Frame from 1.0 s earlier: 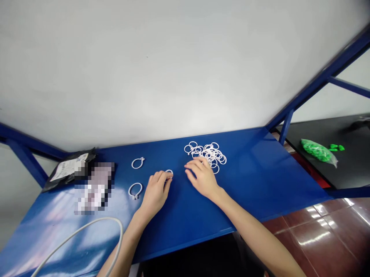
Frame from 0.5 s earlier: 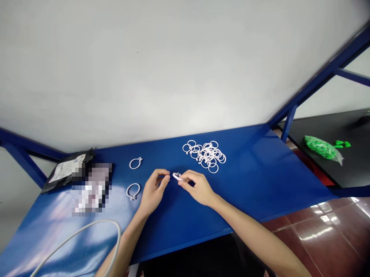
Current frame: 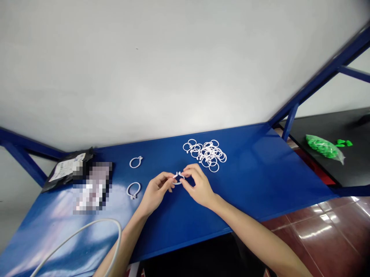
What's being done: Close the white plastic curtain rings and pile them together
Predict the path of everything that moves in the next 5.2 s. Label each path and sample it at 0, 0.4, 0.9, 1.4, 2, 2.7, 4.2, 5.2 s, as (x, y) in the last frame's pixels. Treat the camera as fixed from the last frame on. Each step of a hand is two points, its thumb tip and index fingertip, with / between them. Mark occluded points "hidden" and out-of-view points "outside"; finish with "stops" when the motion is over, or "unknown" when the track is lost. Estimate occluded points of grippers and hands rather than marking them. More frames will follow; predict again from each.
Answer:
white plastic curtain ring: (135, 162) (135, 162) (135, 162) (135, 162) (143, 164) (179, 182) (193, 157) (193, 158)
white plastic curtain ring: (134, 189) (134, 189) (134, 189) (134, 189) (134, 189) (134, 189) hidden (177, 187)
left hand: (174, 177)/(175, 179) (176, 180)/(177, 180) (173, 183)/(176, 185) (171, 177)/(172, 172) (147, 168)/(148, 168) (177, 179)/(177, 179) (167, 177)/(165, 172) (177, 184)/(176, 185)
right hand: (182, 179)/(180, 175) (180, 180)/(179, 180) (179, 184)/(176, 185) (180, 176)/(179, 176) (200, 144)/(199, 146) (181, 179)/(179, 180) (196, 161)/(192, 160) (179, 182)/(179, 183)

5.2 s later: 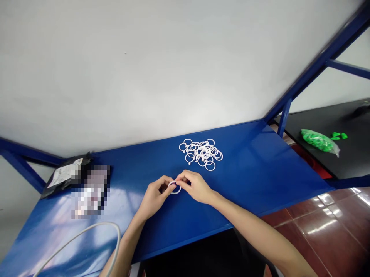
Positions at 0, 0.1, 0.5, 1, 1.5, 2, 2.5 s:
white plastic curtain ring: (175, 187) (176, 181) (174, 178) (176, 184) (177, 184) (188, 166) hidden
left hand: (175, 183)/(173, 185) (174, 183)/(173, 182) (169, 178)/(171, 180) (174, 181)/(174, 181) (174, 184)/(175, 186) (171, 177)/(172, 171) (170, 180)/(170, 173)
right hand: (176, 181)/(176, 182) (178, 177)/(178, 178) (178, 179)/(177, 174) (176, 180)/(175, 181) (178, 183)/(175, 187) (186, 169)/(184, 171) (189, 166)/(187, 166)

